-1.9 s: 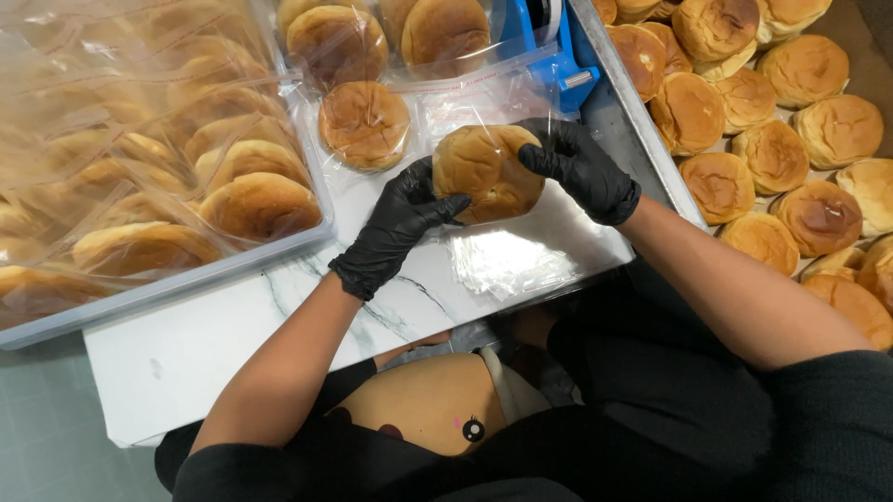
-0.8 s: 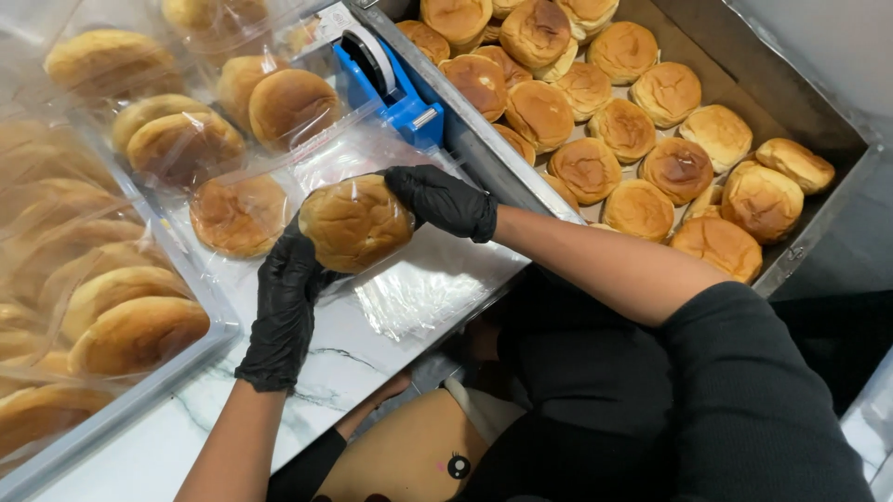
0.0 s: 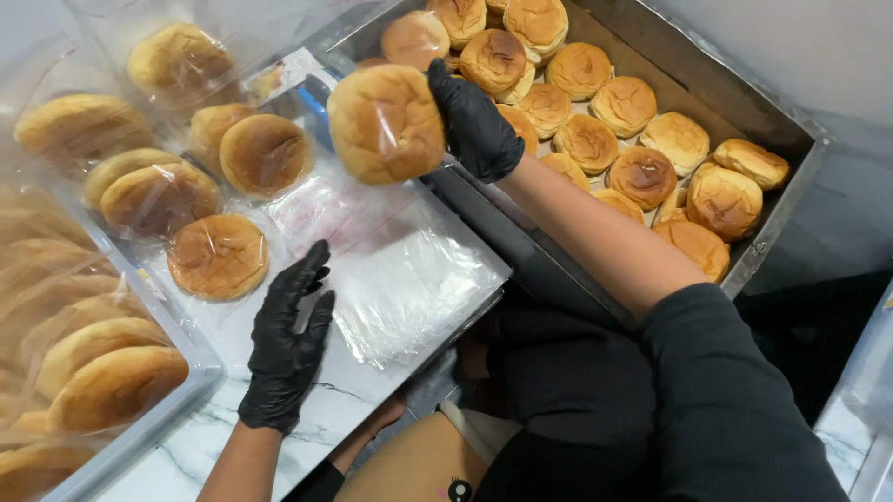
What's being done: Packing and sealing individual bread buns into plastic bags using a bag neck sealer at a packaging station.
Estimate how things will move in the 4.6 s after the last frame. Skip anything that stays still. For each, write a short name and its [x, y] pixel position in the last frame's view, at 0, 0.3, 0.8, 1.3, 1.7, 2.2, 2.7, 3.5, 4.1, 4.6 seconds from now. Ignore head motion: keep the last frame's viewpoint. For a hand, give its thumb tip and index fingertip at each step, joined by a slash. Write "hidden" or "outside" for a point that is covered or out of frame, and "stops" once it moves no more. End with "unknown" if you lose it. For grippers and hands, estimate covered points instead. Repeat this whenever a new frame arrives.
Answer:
bagged golden bun: [386, 124] [397, 79] [284, 154] [169, 241] [205, 250] [267, 252] [257, 250] [199, 251] [203, 239] [170, 245]
bagged orange-brown bun: [218, 257] [218, 257] [218, 257] [218, 257] [218, 257] [233, 251] [222, 234] [168, 207] [168, 207] hidden
left hand: [329, 294]/[319, 252] [375, 318]/[372, 269] [313, 310]/[300, 276] [214, 281]/[209, 270] [218, 272]/[201, 255] [271, 283]/[255, 259] [260, 279]/[250, 258] [217, 268]/[198, 254] [196, 284]/[234, 291] [207, 288]/[199, 260]
right hand: [434, 59]/[392, 79] [435, 44]/[411, 55] [281, 141]/[284, 117] [157, 226]/[159, 202] [191, 141]/[186, 181] [201, 156]/[194, 190] [195, 140]/[187, 172] [209, 150]/[189, 170] [230, 183]/[223, 184] [193, 194]/[184, 160]

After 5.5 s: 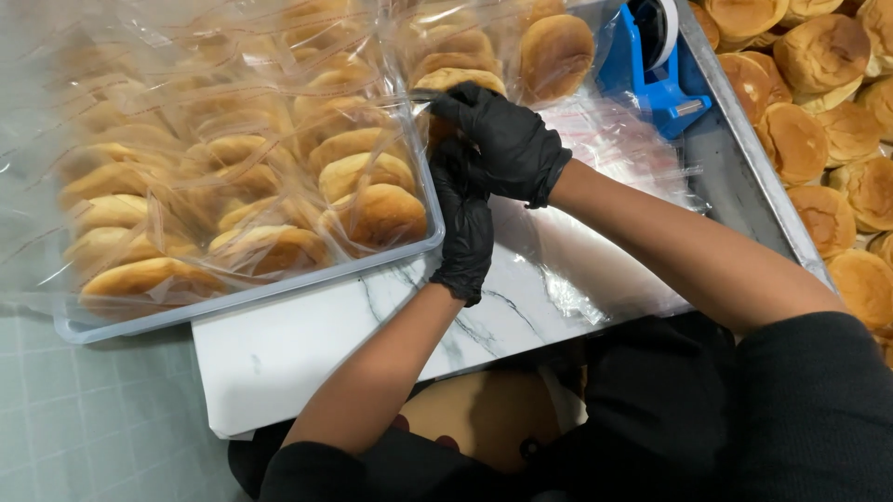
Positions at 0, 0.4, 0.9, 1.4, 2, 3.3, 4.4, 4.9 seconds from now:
bagged golden bun: [455, 95] [458, 100] [459, 101] [461, 115] [453, 92] [448, 79] [459, 99] [458, 109]
left hand: [491, 163]/[440, 130] [482, 172]/[444, 136] [493, 170]/[441, 129] [462, 167]/[454, 156] [487, 158]/[431, 132] [475, 165]/[437, 137] [498, 155]/[440, 128] [519, 185]/[480, 137]
right hand: [445, 145]/[430, 100] [477, 143]/[457, 135] [473, 155]/[461, 140] [494, 156]/[481, 153] [469, 161]/[435, 121] [428, 141]/[418, 124] [466, 139]/[486, 124] [516, 103]/[531, 97]

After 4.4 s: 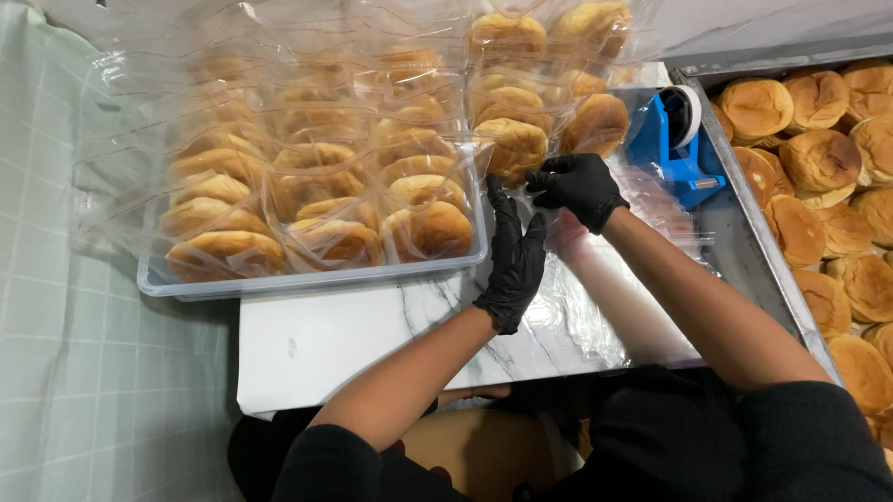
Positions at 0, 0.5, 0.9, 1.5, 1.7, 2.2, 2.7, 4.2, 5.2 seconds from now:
bagged golden bun: [509, 149] [512, 156] [512, 174] [512, 188] stops
clear plastic zip bag: hidden hidden hidden hidden hidden [648, 278] [639, 287] [640, 314] [641, 319]
left hand: [545, 197]/[496, 169] [561, 225]/[533, 179] [560, 225]/[548, 185] [570, 232]/[584, 216] [589, 250]/[608, 242] [614, 278]/[626, 229] [626, 288]/[620, 238] [602, 262]/[599, 271] [606, 280]/[598, 273]
right hand: [515, 182]/[531, 173] [562, 159]/[575, 156] [565, 172]/[577, 166] [667, 164]/[660, 159] [693, 187]/[685, 177] [658, 268]/[650, 219] [666, 265]/[667, 230] [661, 266]/[666, 257] [670, 256]/[674, 253]

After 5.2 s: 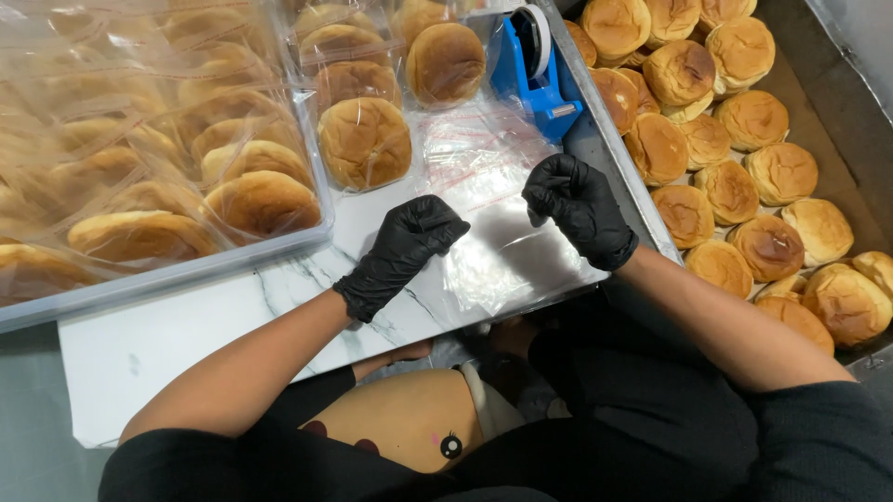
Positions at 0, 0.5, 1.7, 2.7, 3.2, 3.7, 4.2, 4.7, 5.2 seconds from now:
clear plastic zip bag: [505, 262] [501, 261] [506, 266] [508, 261] [496, 256] [513, 243] [518, 243] stops
smooth golden-brown bun: [656, 148] [656, 148] [656, 148] [656, 148] [656, 148] [656, 148] [663, 128] [675, 148] [722, 69]
left hand: [468, 228]/[459, 222] [437, 203]/[431, 215] [462, 220]/[450, 205] [447, 197]/[448, 206] [416, 173]/[444, 203] [433, 203]/[433, 225] [450, 214]/[468, 216] [447, 215]/[461, 213] [447, 211]/[465, 208]
right hand: [523, 192]/[526, 189] [532, 191]/[547, 154] [513, 201]/[520, 187] [522, 188]/[527, 182] [518, 181]/[513, 188] [548, 172]/[537, 158] [638, 147]/[672, 94] [657, 142]/[687, 108] [736, 59]/[757, 22]

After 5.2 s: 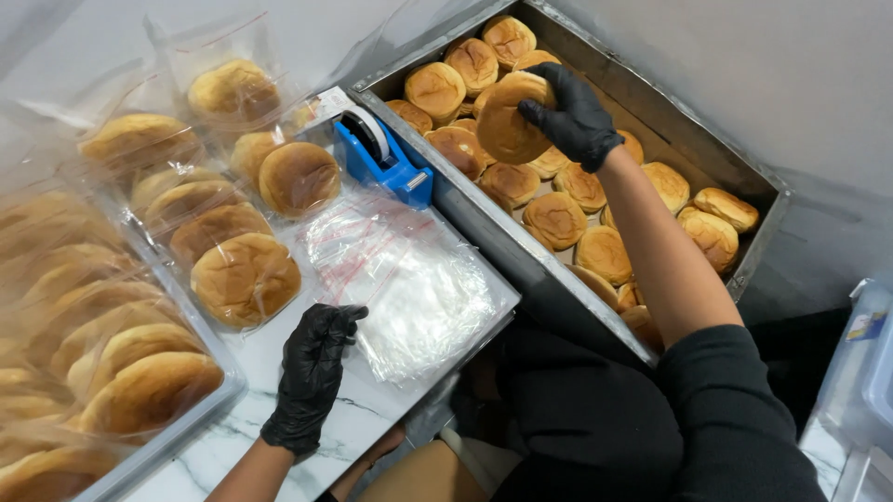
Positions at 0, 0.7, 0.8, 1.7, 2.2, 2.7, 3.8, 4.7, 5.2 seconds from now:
clear plastic zip bag: [421, 318] [419, 340] [415, 340] [405, 341] [395, 335] [388, 352] [358, 264] [360, 283] [378, 300]
smooth golden-brown bun: [515, 117] [401, 215] [399, 221] [370, 279] [373, 292] [382, 329] [372, 259] [359, 291] [369, 305]
left hand: [341, 321]/[358, 309] [356, 319]/[377, 332] [357, 318]/[378, 330] [350, 321]/[366, 331] [325, 309]/[339, 331] [327, 310]/[334, 333] [301, 292]/[312, 271] [345, 321]/[324, 273] [362, 328]/[349, 287]
right hand: [523, 105]/[525, 73] [411, 203]/[403, 169] [408, 209]/[402, 178] [378, 262]/[359, 238] [380, 307]/[357, 250] [379, 308]/[351, 285] [382, 262]/[373, 207] [383, 253]/[368, 238] [394, 305]/[374, 273]

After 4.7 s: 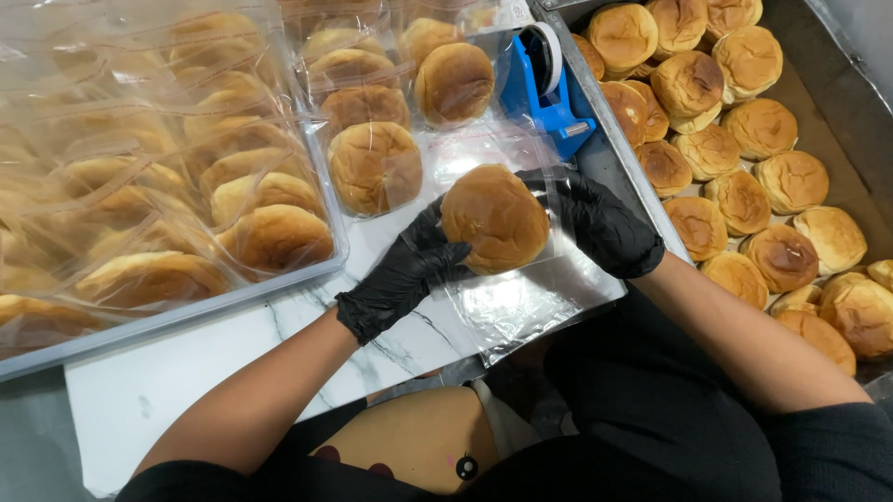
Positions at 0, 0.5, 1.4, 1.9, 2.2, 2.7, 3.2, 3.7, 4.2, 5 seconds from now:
clear plastic zip bag: [500, 212] [511, 236] [510, 189] [511, 193] [519, 205] [511, 193] [506, 235] [533, 203] [520, 224] [517, 232]
smooth golden-brown bun: [494, 219] [498, 237] [487, 208] [485, 210] [496, 219] [490, 210] [477, 232] [506, 185] [487, 209] [475, 222]
left hand: [475, 243]/[464, 188] [491, 256]/[490, 211] [474, 240]/[459, 191] [477, 243]/[464, 203] [497, 266]/[477, 202] [490, 256]/[477, 219] [485, 298]/[497, 273] [469, 249]/[461, 233] [464, 222]/[456, 194] [475, 227]/[467, 196]
right hand: [537, 190]/[523, 169] [526, 247]/[511, 207] [521, 210]/[509, 168] [510, 225]/[507, 188] [508, 232]/[509, 198] [490, 233]/[495, 206] [493, 262]/[486, 239] [494, 207]/[502, 183] [521, 201]/[531, 180] [525, 206]/[531, 183]

